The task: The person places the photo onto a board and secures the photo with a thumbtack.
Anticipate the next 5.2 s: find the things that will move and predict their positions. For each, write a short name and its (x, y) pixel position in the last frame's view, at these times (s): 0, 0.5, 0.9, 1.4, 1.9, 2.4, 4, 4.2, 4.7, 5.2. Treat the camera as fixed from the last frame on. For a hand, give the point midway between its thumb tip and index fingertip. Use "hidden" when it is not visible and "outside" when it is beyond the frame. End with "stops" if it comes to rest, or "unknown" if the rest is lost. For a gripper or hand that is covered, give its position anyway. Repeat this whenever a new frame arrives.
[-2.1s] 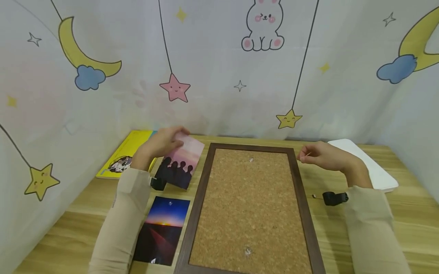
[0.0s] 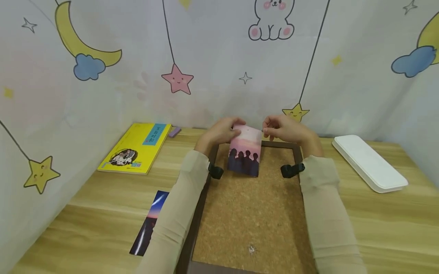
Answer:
pink photo with silhouettes of people: (245, 151) (251, 160) (254, 165) (255, 169) stops
small metal thumbtack: (263, 132) (260, 136) (259, 141) (255, 149) hidden hidden (256, 154) stops
left hand: (239, 128) (244, 137) (244, 144) (245, 150) (244, 151) (244, 151) (241, 155) (238, 156) (234, 156) (230, 162)
right hand: (259, 131) (256, 137) (256, 142) (253, 150) (252, 151) (252, 152) (268, 160) (271, 161) (276, 164) (279, 167)

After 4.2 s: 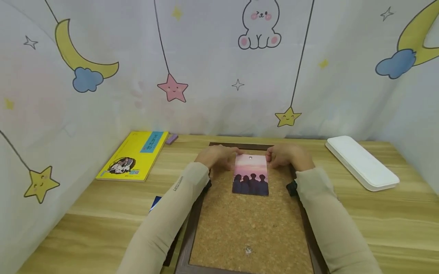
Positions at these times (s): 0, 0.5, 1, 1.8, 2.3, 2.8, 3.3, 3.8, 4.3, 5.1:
blue sunset road photo: (156, 202) (156, 202) (156, 202) (156, 202) (156, 202) (156, 202) (156, 202) (169, 214) (172, 207) (170, 207)
left hand: (233, 160) (229, 160) (226, 165) (220, 171) (213, 174) (197, 181) (186, 193) (185, 187) (183, 186) (182, 186)
right hand: (266, 164) (270, 166) (273, 169) (276, 169) (290, 168) (300, 175) (308, 187) (310, 190) (303, 188) (302, 183)

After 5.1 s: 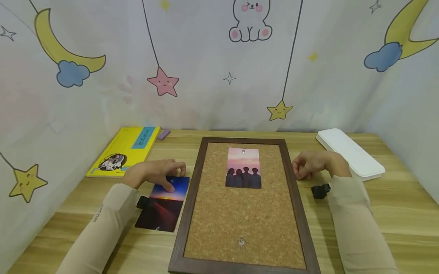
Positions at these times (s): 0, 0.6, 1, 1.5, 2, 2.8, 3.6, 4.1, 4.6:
blue sunset road photo: (163, 203) (164, 205) (158, 210) (160, 206) (168, 194) (202, 192) (237, 203) (237, 207) (225, 210)
small metal thumbtack: hidden (296, 171) (292, 167) (291, 160) (291, 160) (284, 159) (281, 157) (271, 160) (259, 167)
left hand: (174, 182) (173, 181) (169, 181) (171, 176) (177, 166) (206, 162) (236, 170) (237, 172) (224, 178)
right hand: (293, 176) (291, 172) (289, 167) (287, 161) (287, 160) (280, 158) (276, 156) (267, 159) (255, 166)

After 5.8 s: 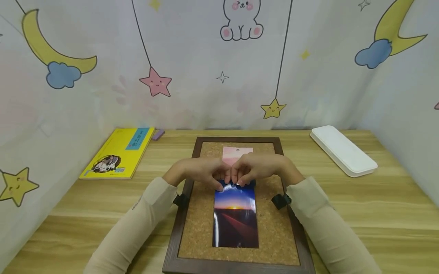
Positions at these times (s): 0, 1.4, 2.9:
small metal thumbtack: (237, 185) hidden (235, 194)
right hand: (232, 184) (230, 192) unknown

